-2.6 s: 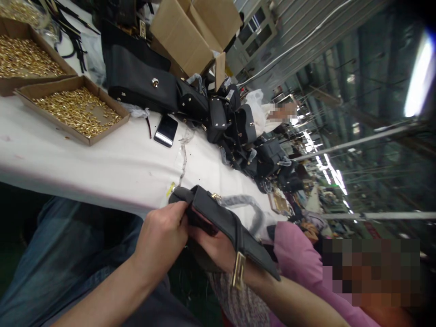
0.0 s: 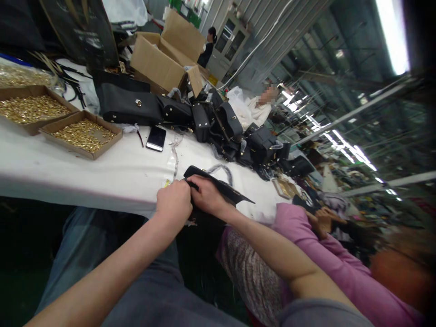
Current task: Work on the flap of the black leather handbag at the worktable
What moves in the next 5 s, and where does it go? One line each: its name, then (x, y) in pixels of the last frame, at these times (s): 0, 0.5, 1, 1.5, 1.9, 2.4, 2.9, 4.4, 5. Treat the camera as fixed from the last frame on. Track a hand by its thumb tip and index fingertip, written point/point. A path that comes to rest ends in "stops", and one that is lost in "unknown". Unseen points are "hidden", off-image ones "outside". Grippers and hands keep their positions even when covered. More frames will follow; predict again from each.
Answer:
black leather handbag with flap: (208, 204) (211, 211) (215, 206) (211, 208) (209, 203) (211, 199) (210, 194) stops
left hand: (182, 197)/(184, 193) (182, 190)/(182, 196) (186, 182)/(182, 189) (187, 180)/(185, 186) (187, 180)/(184, 187) (189, 178)/(187, 184) (190, 177)/(188, 179) (192, 175)/(190, 179) (192, 175)/(189, 178)
right hand: (190, 188)/(185, 188) (196, 189)/(189, 190) (196, 186)/(192, 187) (194, 184)/(193, 178) (196, 183)/(196, 176) (196, 182)/(196, 174) (196, 181)/(196, 171) (200, 180)/(198, 171) (200, 178)/(197, 170)

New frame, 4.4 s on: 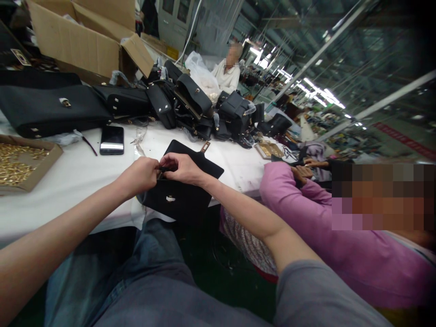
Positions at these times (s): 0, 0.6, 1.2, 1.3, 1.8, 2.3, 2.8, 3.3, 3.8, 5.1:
black leather handbag with flap: (181, 185) (180, 184) (177, 185) (177, 184) (177, 184) (174, 184) (174, 185) stops
left hand: (157, 172)/(155, 178) (157, 171)/(155, 176) (157, 172)/(155, 177) (156, 173)/(154, 177) (154, 175)/(150, 181) (149, 174)/(146, 181) (151, 176)/(148, 180) (148, 178)/(142, 185) (146, 179)/(141, 186) (143, 180)/(138, 189)
right hand: (165, 175)/(160, 166) (164, 173)/(159, 165) (162, 172)/(158, 166) (161, 172)/(157, 166) (161, 175)/(155, 168) (158, 175)/(151, 168) (155, 174)/(152, 168) (156, 176)/(149, 171) (155, 178)/(146, 173) (153, 177)/(136, 171)

